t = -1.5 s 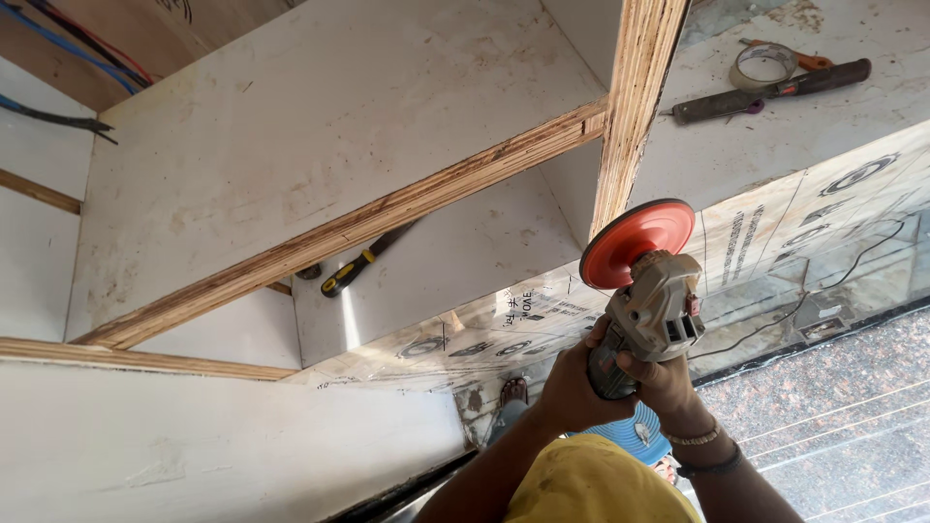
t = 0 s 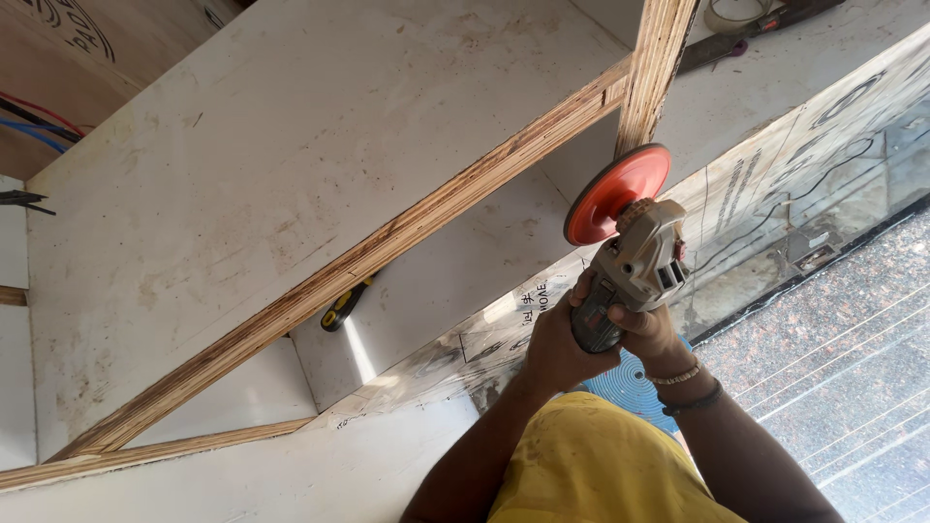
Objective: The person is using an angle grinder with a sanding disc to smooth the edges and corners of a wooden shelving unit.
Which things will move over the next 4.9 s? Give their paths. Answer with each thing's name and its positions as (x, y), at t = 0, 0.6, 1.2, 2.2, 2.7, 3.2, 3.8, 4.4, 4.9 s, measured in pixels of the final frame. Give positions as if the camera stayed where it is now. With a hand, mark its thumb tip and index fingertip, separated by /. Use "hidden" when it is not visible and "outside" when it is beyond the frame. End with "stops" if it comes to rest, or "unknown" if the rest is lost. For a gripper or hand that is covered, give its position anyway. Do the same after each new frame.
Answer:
angle grinder with orange sanding disc: (628, 251) (615, 265) (630, 220) (610, 267) (610, 280) (633, 290) (600, 280) (598, 297) (688, 321)
left hand: (619, 350)/(596, 297) (611, 356)/(592, 301) (616, 326)/(597, 259) (602, 353)/(586, 306) (596, 364)/(582, 318) (611, 374)/(598, 319) (593, 365)/(577, 316) (588, 378)/(572, 306) (640, 412)/(629, 350)
right hand: (615, 314)/(599, 264) (602, 319)/(589, 275) (596, 288)/(598, 238) (584, 314)/(583, 274) (588, 321)/(582, 292) (604, 337)/(602, 297) (579, 327)/(574, 291) (580, 334)/(575, 305) (667, 358)/(652, 322)

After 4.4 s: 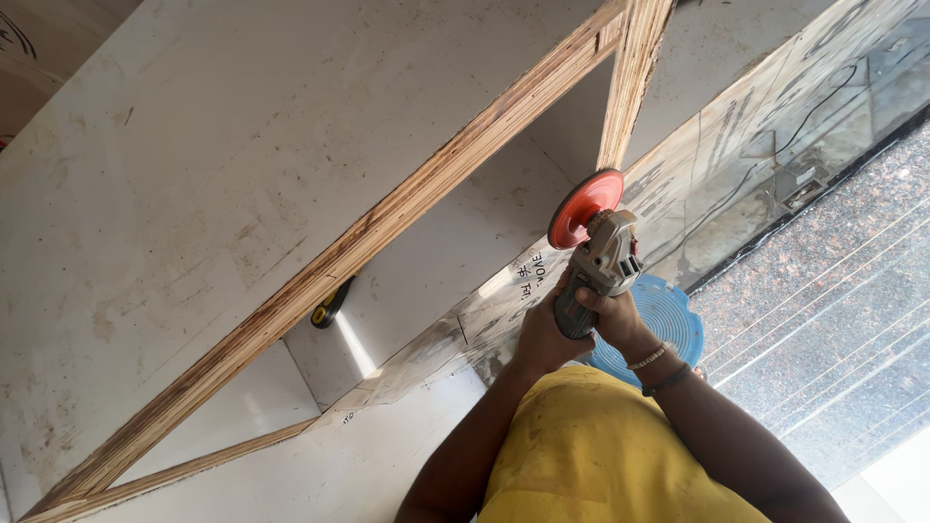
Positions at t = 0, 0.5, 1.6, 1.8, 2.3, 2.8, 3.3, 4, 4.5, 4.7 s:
angle grinder with orange sanding disc: (596, 256) (691, 270) (656, 263) (648, 260) (638, 262) (638, 258) (639, 267) (666, 280) (732, 314) (761, 313)
left hand: (593, 339)/(570, 268) (648, 367)/(632, 305) (613, 366)/(609, 311) (604, 362)/(598, 309) (593, 362)/(582, 307) (583, 369)/(574, 304) (584, 373)/(580, 303) (597, 388)/(593, 321) (631, 213)/(610, 194) (642, 175)/(604, 165)
right hand: (581, 296)/(573, 266) (672, 311)/(653, 275) (674, 276)/(631, 263) (664, 272)/(626, 257) (655, 275)/(614, 258) (656, 286)/(616, 257) (652, 294)/(615, 264) (676, 320)/(635, 284) (753, 334)/(717, 303) (782, 338)/(740, 305)

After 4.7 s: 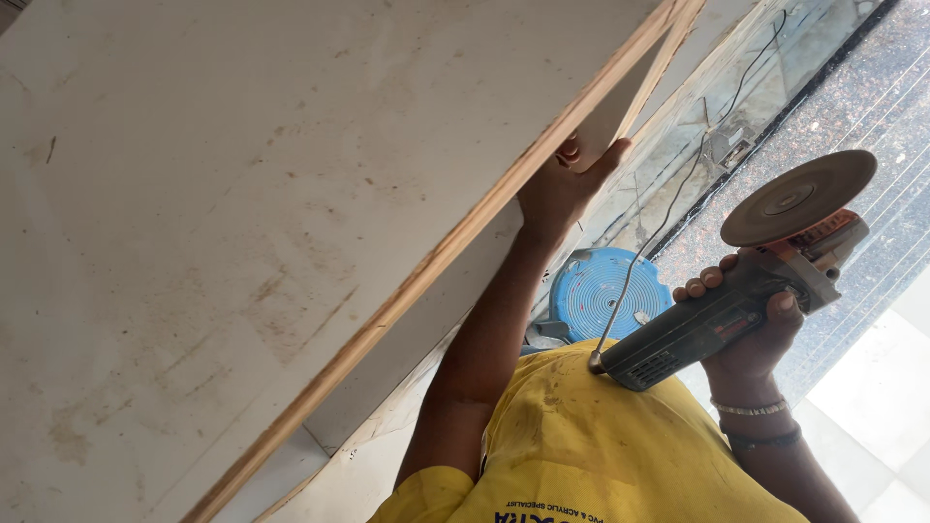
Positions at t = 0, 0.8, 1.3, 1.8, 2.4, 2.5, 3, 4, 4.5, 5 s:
angle grinder with orange sanding disc: (757, 276) (737, 241) (665, 222) (762, 124) (638, 223) (639, 225) (587, 212) (580, 212) (604, 226) (616, 196)
left hand: (625, 153)/(582, 146) (584, 163)/(567, 167) (639, 343)/(617, 295) (710, 302)/(691, 217) (625, 343)/(603, 291) (631, 340)/(600, 291) (590, 329)/(548, 282) (592, 335)/(549, 290) (621, 337)/(573, 293) (616, 323)/(569, 278)
right hand: (784, 298)/(733, 271) (768, 259)/(713, 234) (680, 244)/(632, 220) (790, 182)/(720, 121) (651, 247)/(612, 224) (651, 248)/(610, 224) (598, 242)/(561, 224) (598, 255)/(560, 242) (623, 267)/(577, 253) (625, 247)/(581, 222)

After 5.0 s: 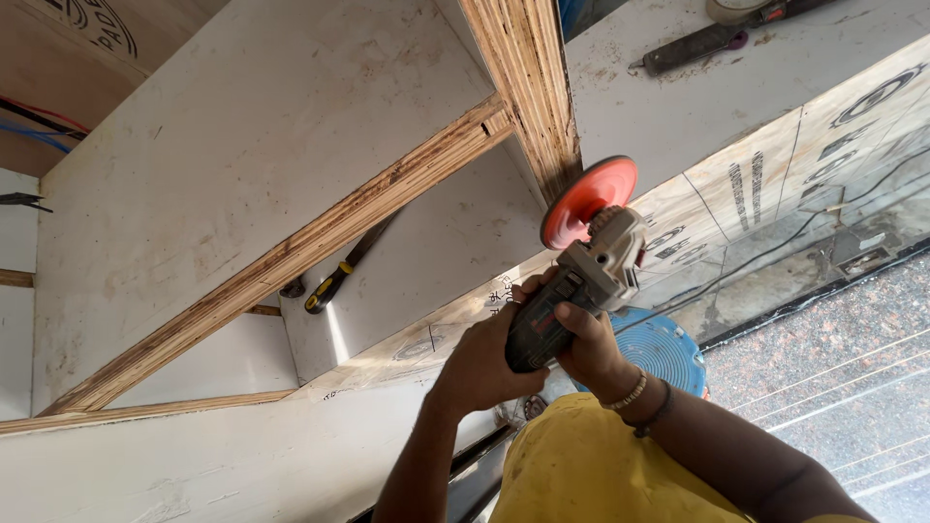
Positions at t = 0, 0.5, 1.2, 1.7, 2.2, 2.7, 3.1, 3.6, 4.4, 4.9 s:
angle grinder with orange sanding disc: (583, 264) (516, 264) (552, 267) (538, 269) (591, 278) (538, 292) (555, 266) (537, 252) (553, 269) (544, 261)
left hand: (542, 376)/(526, 323) (504, 371)/(484, 315) (519, 372)/(502, 318) (507, 328)/(490, 285) (561, 368)/(537, 293) (508, 391)/(491, 333) (521, 364)/(496, 313) (515, 360)/(485, 307) (531, 365)/(507, 320) (518, 363)/(492, 312)
right hand: (564, 310)/(547, 277) (493, 332)/(480, 286) (529, 317)/(513, 281) (515, 337)/(503, 297) (568, 332)/(551, 292) (530, 360)/(500, 311) (535, 318)/(514, 280) (517, 321)/(494, 280) (540, 328)/(514, 290) (529, 322)/(504, 286)

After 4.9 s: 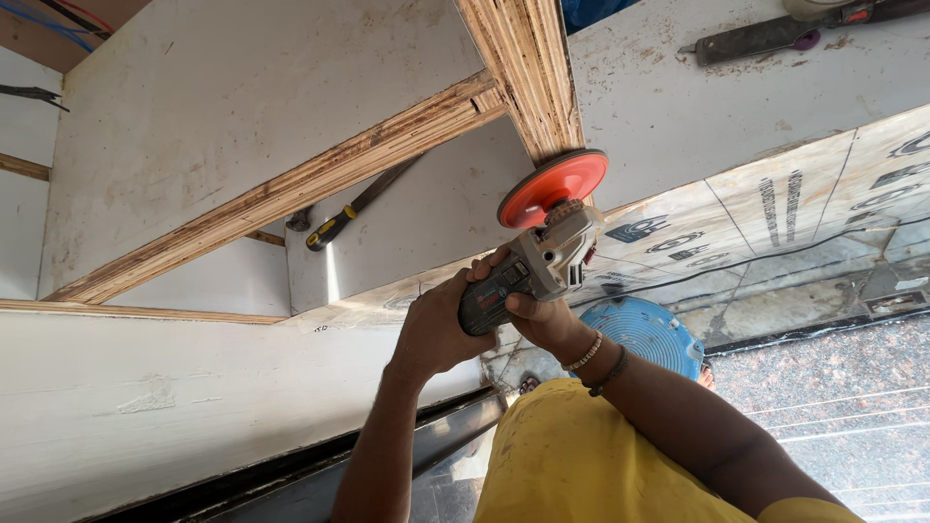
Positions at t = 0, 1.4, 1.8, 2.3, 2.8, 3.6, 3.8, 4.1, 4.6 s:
angle grinder with orange sanding disc: (541, 245) (533, 188) (496, 174) (548, 238) (522, 211) (516, 214) (552, 233) (546, 214) (531, 186)
left hand: (494, 340)/(480, 285) (488, 306)/(475, 244) (475, 301)/(452, 209) (493, 338)/(483, 277) (478, 329)/(467, 264) (478, 337)/(466, 272) (495, 343)/(485, 281) (488, 331)/(475, 269) (477, 320)/(463, 249)
right hand: (509, 304)/(494, 262) (485, 265)/(477, 210) (444, 269)/(446, 215) (508, 297)/(496, 251) (484, 283)/(473, 233) (474, 293)/(465, 235) (517, 290)/(503, 245) (511, 271)/(496, 231) (486, 264)/(475, 210)

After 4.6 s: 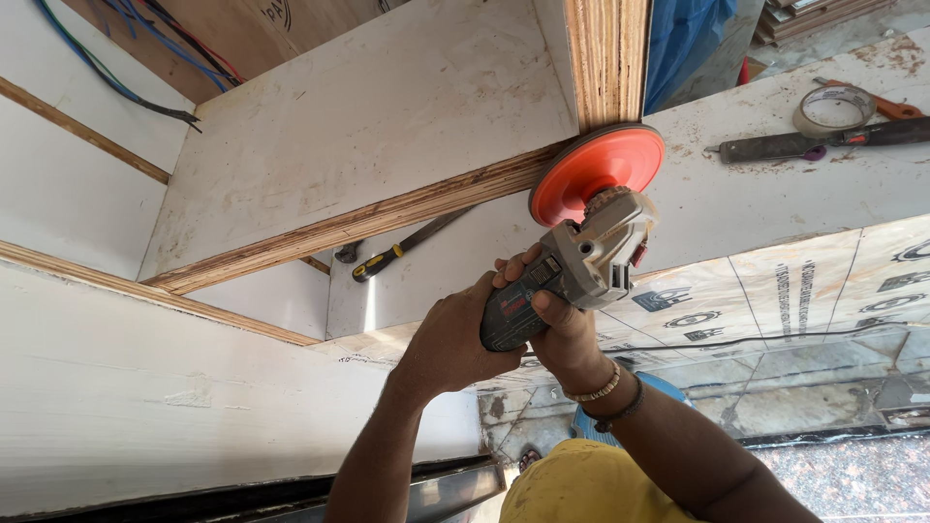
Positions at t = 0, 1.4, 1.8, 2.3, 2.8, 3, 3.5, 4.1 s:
angle grinder with orange sanding disc: (580, 243) (587, 283) (568, 252) (549, 228) (587, 272) (573, 286) (594, 276) (654, 297)
left hand: (515, 359)/(508, 293) (527, 379)/(519, 323) (514, 356)/(505, 301) (513, 346)/(501, 282) (537, 372)/(530, 315) (531, 383)/(527, 330) (546, 374)/(538, 320) (609, 406)/(601, 332)
right hand: (538, 302)/(528, 257) (552, 327)/(541, 290) (530, 311)/(522, 264) (507, 303)/(503, 251) (547, 318)/(545, 281) (539, 337)/(533, 299) (558, 330)/(552, 293) (615, 344)/(610, 300)

